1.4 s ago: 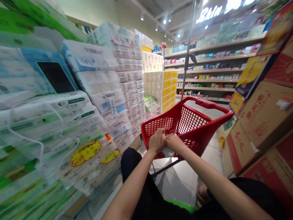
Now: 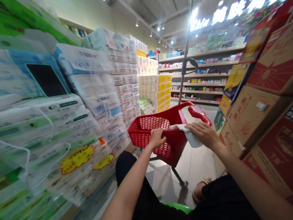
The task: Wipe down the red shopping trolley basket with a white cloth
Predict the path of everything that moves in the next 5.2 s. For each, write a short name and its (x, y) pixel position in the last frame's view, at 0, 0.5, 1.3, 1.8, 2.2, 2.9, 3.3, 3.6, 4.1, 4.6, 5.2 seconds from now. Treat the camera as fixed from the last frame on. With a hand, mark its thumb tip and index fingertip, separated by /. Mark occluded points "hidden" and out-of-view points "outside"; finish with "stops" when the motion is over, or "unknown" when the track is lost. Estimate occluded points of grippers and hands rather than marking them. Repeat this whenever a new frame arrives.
red shopping trolley: (165, 133) (164, 134) (163, 133) (165, 129) (170, 128) (174, 128) (174, 126) (173, 127) (174, 126) stops
white cloth: (189, 135) (191, 132) (195, 131) (181, 136) (183, 129) (196, 119) (174, 119) (182, 121) (171, 120) (194, 125) (185, 122)
left hand: (165, 137)/(166, 131) (172, 139)/(171, 129) (179, 134)/(178, 129) (167, 123)/(166, 129) (167, 121)/(168, 126) (175, 123)/(172, 127) (183, 130)/(175, 124) (176, 129)/(170, 123) (167, 124)/(164, 121) (162, 125)/(160, 121) (185, 121)/(181, 110)
right hand: (195, 131)/(186, 126) (193, 131)/(188, 125) (200, 126)/(195, 123) (187, 133)/(182, 129) (188, 130)/(182, 123) (202, 121)/(198, 114) (180, 125)/(175, 119) (188, 121)/(183, 115) (173, 123)/(168, 115) (197, 124)/(193, 116) (188, 126)/(182, 117)

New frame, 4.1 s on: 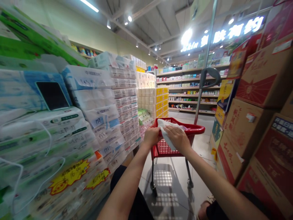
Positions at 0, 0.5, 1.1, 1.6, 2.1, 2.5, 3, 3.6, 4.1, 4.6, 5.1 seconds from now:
white cloth: (168, 132) (190, 137) (180, 133) (187, 138) (172, 136) (180, 136) (180, 136) (189, 133) (178, 133) (187, 132) (189, 135)
left hand: (164, 136)/(162, 133) (160, 136)/(157, 133) (180, 133)/(176, 122) (177, 135)/(172, 127) (171, 135)/(171, 127) (175, 136)/(171, 127) (178, 136)/(173, 127) (181, 135)/(175, 126) (178, 134)/(175, 126) (183, 134)/(177, 126) (182, 135)/(177, 126)
right hand: (170, 135)/(165, 127) (192, 136)/(188, 128) (184, 138)/(178, 129) (192, 138)/(188, 129) (170, 129)/(170, 123) (180, 130)/(180, 130) (181, 137)/(180, 128) (190, 127)/(188, 129) (180, 134)/(177, 125) (187, 127)/(187, 129) (193, 138)/(191, 129)

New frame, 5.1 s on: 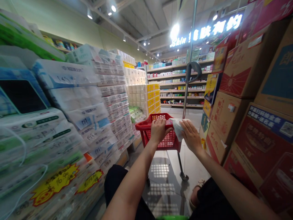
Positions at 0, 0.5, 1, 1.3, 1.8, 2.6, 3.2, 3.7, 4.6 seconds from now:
red shopping trolley: (161, 131) (160, 132) (163, 132) (160, 134) (162, 136) (165, 140) (163, 139) (158, 141) (155, 141)
white cloth: (178, 128) (172, 128) (189, 128) (189, 126) (171, 129) (156, 135) (167, 138) (176, 143) (181, 148)
left hand: (172, 129)/(167, 121) (170, 129)/(165, 118) (169, 130)/(166, 121) (155, 128)/(154, 122) (164, 130)/(161, 128) (144, 132)/(144, 131) (142, 135)/(146, 132) (155, 141)/(150, 139) (149, 141)/(147, 142)
right hand: (182, 131)/(180, 123) (175, 129)/(173, 122) (193, 126)/(191, 123) (197, 124)/(198, 125) (170, 129)/(170, 124) (157, 135)/(156, 132) (167, 138)/(166, 136) (177, 143)/(177, 141) (181, 147)/(182, 147)

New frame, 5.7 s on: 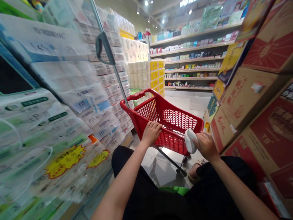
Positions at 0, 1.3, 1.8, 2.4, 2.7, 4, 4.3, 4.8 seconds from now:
white cloth: (190, 141) (151, 127) (187, 133) (146, 130) (175, 133) (186, 136) (169, 141) (197, 143)
left hand: (161, 130)/(163, 127) (149, 127)/(148, 117) (150, 129)/(147, 117) (144, 126)/(145, 116) (150, 130)/(147, 118) (151, 129)/(149, 125) stops
right hand: (193, 140)/(193, 139) (154, 128)/(151, 120) (190, 136)/(189, 129) (147, 129)/(144, 123) (178, 135)/(175, 128) (177, 143)/(173, 137) (169, 147)/(161, 142) (197, 145)/(200, 140)

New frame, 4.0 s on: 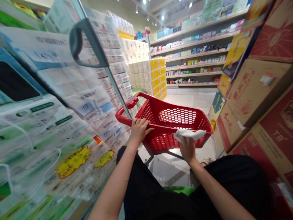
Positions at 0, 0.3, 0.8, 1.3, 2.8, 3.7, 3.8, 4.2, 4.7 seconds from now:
red shopping trolley: (167, 126) (168, 126) (166, 126) (167, 126) (165, 127) (161, 122) (160, 122) (158, 125) (161, 122)
white cloth: (189, 134) (171, 140) (201, 141) (163, 144) (191, 139) (174, 130) (171, 132) (184, 130) (172, 133)
left hand: (153, 128)/(150, 124) (153, 128)/(150, 124) (153, 129)/(150, 125) (153, 130)/(150, 127) (153, 130)/(149, 127) (170, 124)/(165, 124) (169, 125)/(165, 124) (168, 127)/(164, 128) (172, 126)/(167, 126)
right hand: (180, 141)/(176, 136) (172, 146)/(164, 141) (201, 144)/(204, 138) (166, 149)/(164, 145) (186, 141)/(193, 139) (172, 135)/(172, 131) (166, 138)/(166, 134) (186, 128)/(190, 125) (172, 135)/(172, 131)

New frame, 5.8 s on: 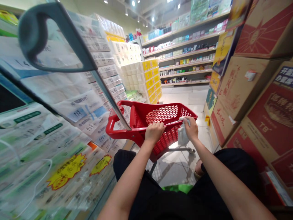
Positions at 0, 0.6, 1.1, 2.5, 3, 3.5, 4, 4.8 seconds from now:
red shopping trolley: (156, 126) (156, 126) (157, 128) (151, 121) (148, 121) (149, 120) (151, 123) (161, 120)
white cloth: (184, 131) (167, 142) hidden (181, 148) (178, 125) (173, 153) (182, 130) (171, 141)
left hand: (165, 127)/(161, 128) (163, 127)/(161, 128) (165, 128)/(161, 130) (160, 129)/(162, 126) (162, 134)/(163, 136) (160, 135)/(162, 137) (156, 138)/(158, 141) (172, 141)/(168, 138)
right hand: (185, 119)/(183, 118) (166, 127)/(163, 124) unknown

